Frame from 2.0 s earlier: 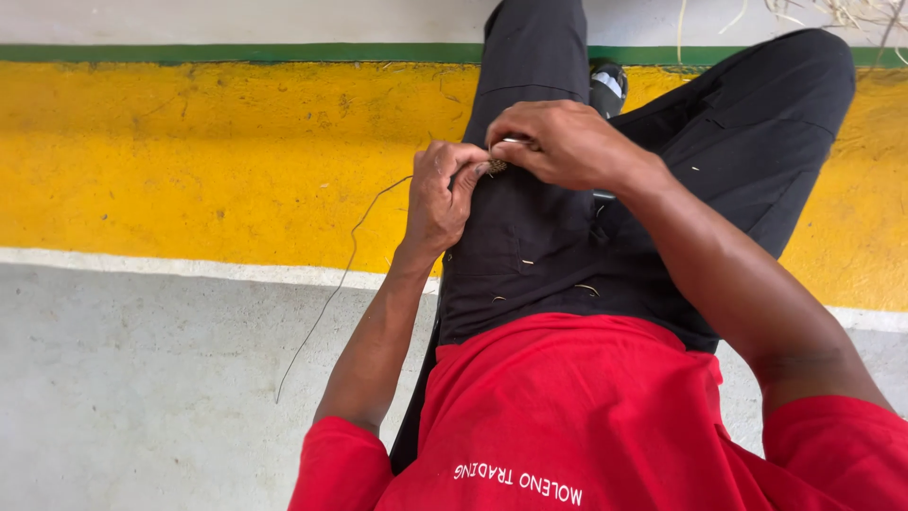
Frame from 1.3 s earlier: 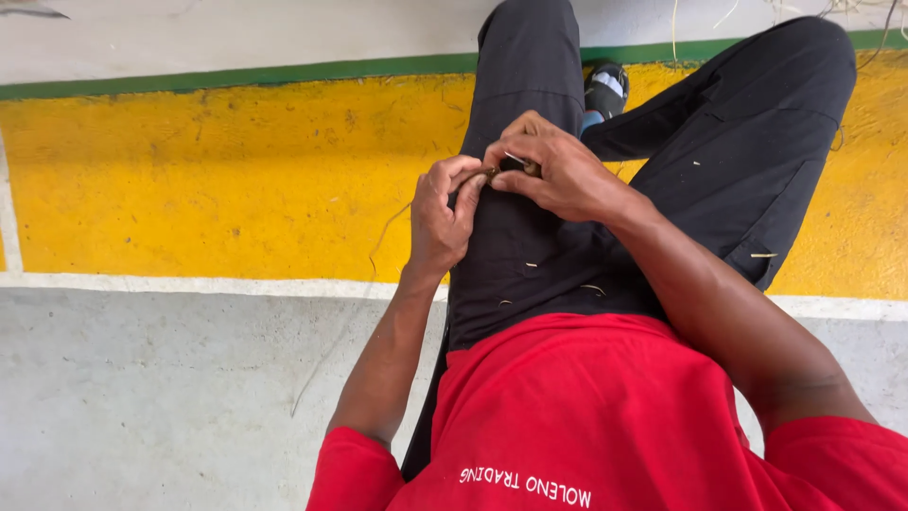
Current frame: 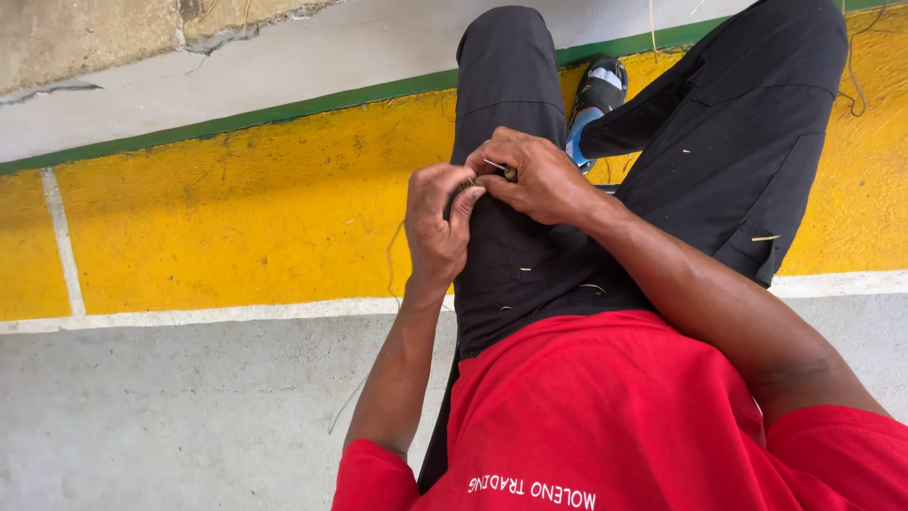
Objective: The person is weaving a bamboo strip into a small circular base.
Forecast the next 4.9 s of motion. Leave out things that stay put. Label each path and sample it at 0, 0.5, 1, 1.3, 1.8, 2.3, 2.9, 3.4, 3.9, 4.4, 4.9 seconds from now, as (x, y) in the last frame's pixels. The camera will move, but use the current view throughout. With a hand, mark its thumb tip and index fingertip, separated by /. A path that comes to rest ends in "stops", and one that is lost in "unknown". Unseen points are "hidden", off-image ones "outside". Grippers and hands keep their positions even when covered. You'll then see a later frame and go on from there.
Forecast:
small round woven base with trailing dark strand: (472, 182) (479, 180) (482, 186) (436, 162) (465, 173) (466, 172) (466, 176) (466, 152) (466, 138) (466, 131) (485, 157)
blue-handled awl: (506, 172) (517, 179) (516, 201) (537, 189) (520, 193) (519, 190) (531, 221) (537, 199) (544, 180) (551, 161) (558, 141)
left hand: (481, 187)/(470, 175) (471, 179)/(472, 170) (477, 182)/(474, 181) (422, 158)/(422, 158) (452, 167)/(450, 171) (457, 168)/(454, 172) (461, 174)/(455, 178) (458, 149)/(455, 148) (461, 137)/(454, 135) (459, 133)/(456, 128) (470, 132)/(482, 133)
right hand: (480, 183)/(472, 166) (491, 183)/(484, 154) (494, 195)/(490, 185) (530, 201)/(523, 164) (483, 199)/(486, 180) (483, 188)/(483, 177) (483, 186)/(482, 178) (496, 158)/(489, 154) outside outside (506, 153)/(513, 154)

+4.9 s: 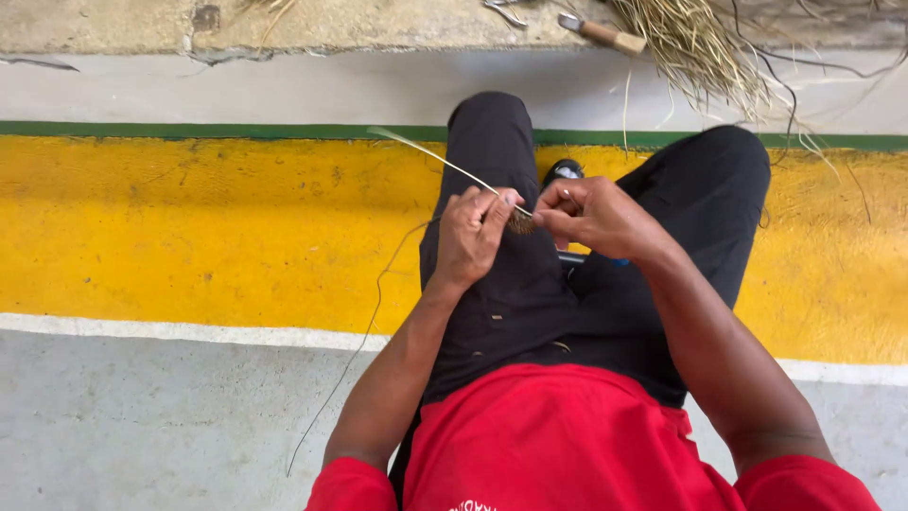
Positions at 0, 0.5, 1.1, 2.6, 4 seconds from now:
small round woven base with trailing dark strand: (519, 221) (518, 226) (524, 219) (496, 232) (482, 234)
blue-handled awl: (585, 220) (598, 228) (598, 228) hidden (500, 211)
thin pale bamboo strip: (454, 168) (476, 180) (522, 134) (507, 160) (540, 314)
left hand: (514, 197)/(518, 200) (509, 193)/(513, 200) (514, 217)/(511, 200) (489, 230)/(489, 219) (476, 236)/(474, 230)
right hand: (537, 221)/(540, 223) (568, 222)/(561, 207) (549, 228)/(550, 219) (513, 235)/(510, 222) (490, 225)/(489, 217)

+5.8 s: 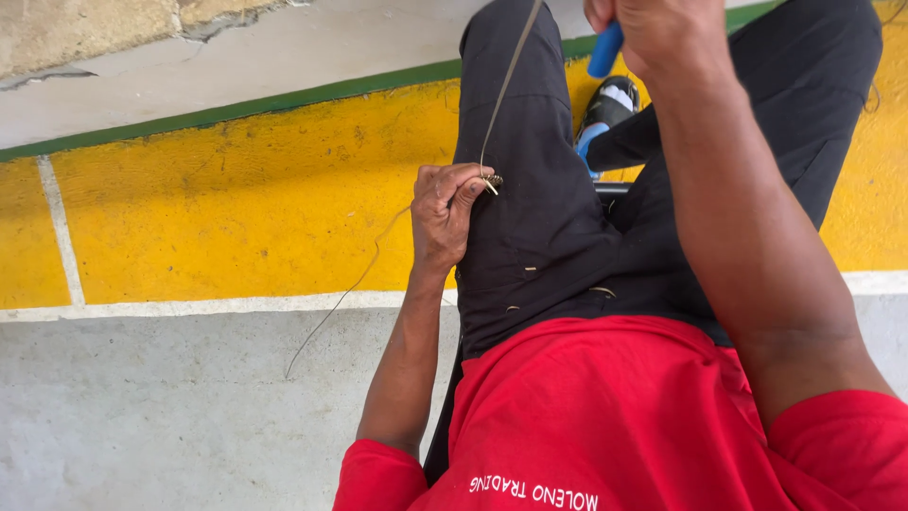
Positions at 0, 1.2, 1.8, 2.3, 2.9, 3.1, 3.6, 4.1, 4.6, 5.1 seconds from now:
small round woven base with trailing dark strand: (491, 180) (498, 182) (478, 158) (481, 160) (480, 161) (478, 160) (480, 164) (496, 180) stops
blue-handled awl: hidden (571, 157) (531, 186) (522, 187) (526, 180) (525, 179) (512, 184) (531, 152) (569, 156) (576, 147)
thin pale bamboo strip: hidden (520, 67) (502, 29) (488, 69) (481, 65) (493, 70) (549, 166) (573, 105) (489, 70) (510, 71)
left hand: (485, 182)/(488, 170) (518, 194)/(496, 179) (493, 160)/(470, 158) (491, 162)/(472, 165) (487, 164)/(471, 162) (487, 164)/(472, 153) (485, 168)/(481, 161) (515, 190)/(495, 173) stops

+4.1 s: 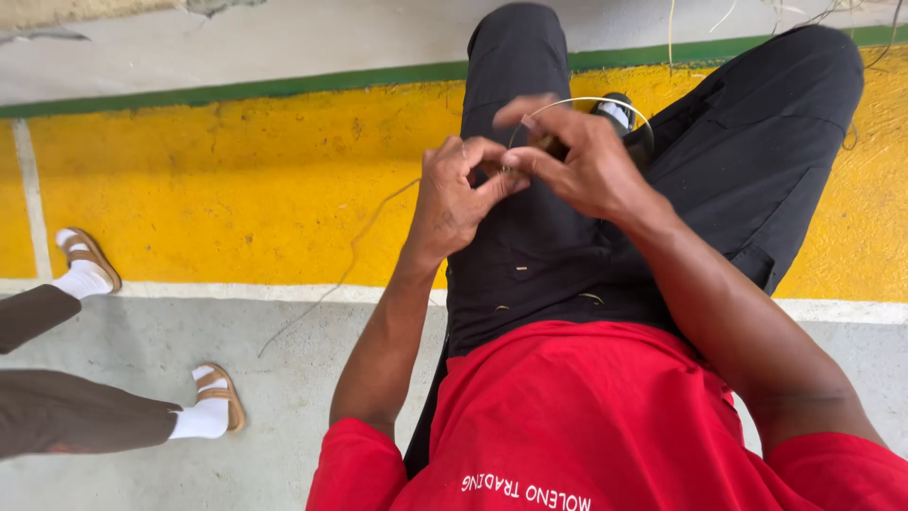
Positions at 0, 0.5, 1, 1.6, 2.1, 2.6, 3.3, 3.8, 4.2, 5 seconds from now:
small round woven base with trailing dark strand: (509, 169) (511, 167) (508, 167) (505, 166) (509, 175) (497, 166) (485, 160) (484, 166) (520, 191) (535, 198)
blue-handled awl: (548, 143) (591, 148) (595, 141) (565, 172) (574, 162) (623, 44) (524, 163) (536, 161) hidden hidden
thin pale bamboo strip: (596, 99) (519, 51) (537, 57) (543, 83) (529, 212) (480, 119) (484, 154) (486, 164) (485, 121) (448, 72)
left hand: (528, 181)/(509, 162) (528, 180)/(512, 168) (529, 182)/(512, 165) (525, 178)/(511, 156) (521, 185)/(510, 157) (505, 177)/(484, 143) (475, 170)/(475, 157) (480, 170)/(483, 158) (505, 189)/(512, 172) (521, 193)/(532, 183)
right hand: (517, 148)/(524, 121) (546, 149)/(552, 129) (548, 130)/(551, 124) (526, 166)/(528, 151) (527, 172)/(515, 152) (566, 50)/(572, 45) (502, 166)/(501, 155) (503, 164)/(503, 155) (481, 116)/(501, 123) (463, 97)/(489, 100)

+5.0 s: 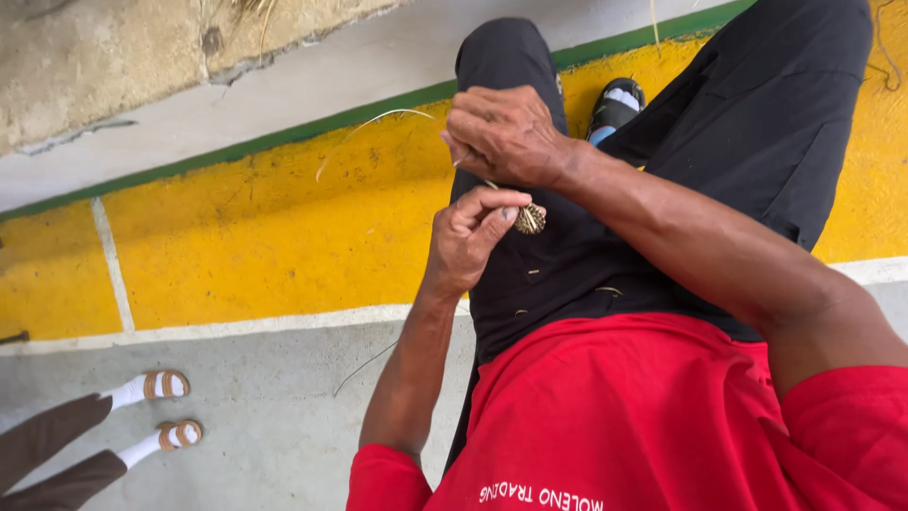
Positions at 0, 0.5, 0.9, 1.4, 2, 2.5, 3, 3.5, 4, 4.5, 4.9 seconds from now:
small round woven base with trailing dark strand: (529, 219) (522, 212) (523, 218) (520, 220) (521, 220) (476, 217) (478, 212) (477, 206) (488, 202) (475, 204) (481, 186)
blue-handled awl: hidden (604, 169) (574, 194) (563, 205) (551, 177) (508, 203) (517, 198) (526, 193) (535, 191) (530, 178) (521, 175)
thin pale bamboo strip: (430, 118) (498, 107) (513, 134) (514, 161) (490, 239) (503, 257) (524, 241) (513, 175) (521, 166) (484, 154) (508, 152)
left hand: (515, 215)/(524, 204) (505, 207)/(516, 200) (507, 208)/(517, 200) (507, 210)/(517, 199) (493, 213)/(507, 204) (461, 222)/(471, 204) (468, 228)/(441, 236) (464, 214)/(461, 203) (473, 204)/(475, 192) (465, 203)/(465, 194) (473, 193)/(473, 184)
right hand: (446, 138)/(471, 137) (549, 187)/(543, 171) (532, 207)/(526, 199) (526, 218)/(520, 206) (516, 200)/(507, 194) (488, 216)/(483, 202) (497, 216)/(494, 206) (495, 207)/(491, 198) (499, 199)/(501, 190) (498, 194)/(495, 186) (496, 191)/(497, 180)

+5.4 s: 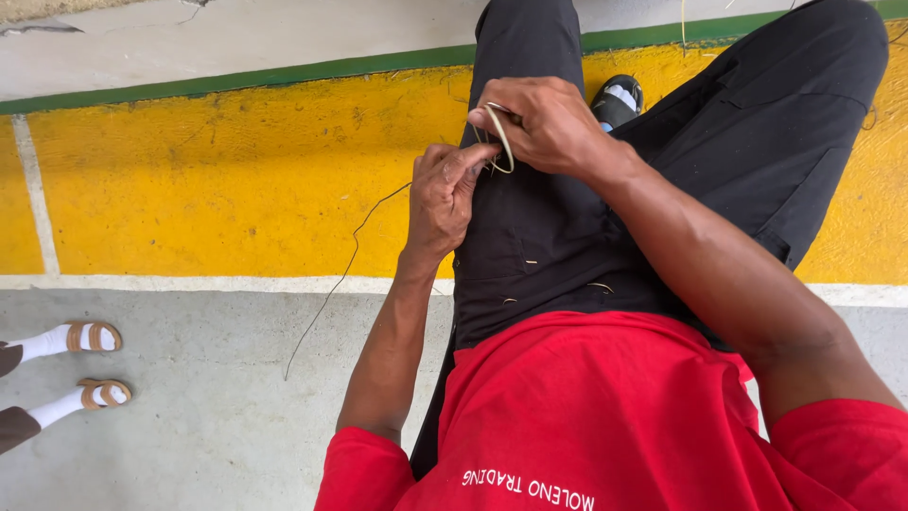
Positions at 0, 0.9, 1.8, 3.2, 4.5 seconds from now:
small round woven base with trailing dark strand: (491, 160) (490, 159) (498, 162) (543, 203) (548, 156)
thin pale bamboo strip: (505, 142) (521, 160) (514, 220) (527, 114) (507, 51)
left hand: (482, 163)/(493, 149) (483, 163)/(477, 143) (488, 166)/(498, 150) (534, 187)/(530, 170) (518, 147)/(500, 117)
right hand: (474, 119)/(487, 119) (497, 116)/(485, 113) (501, 140)/(487, 114) (506, 15)/(507, 30) (566, 153)/(561, 151)

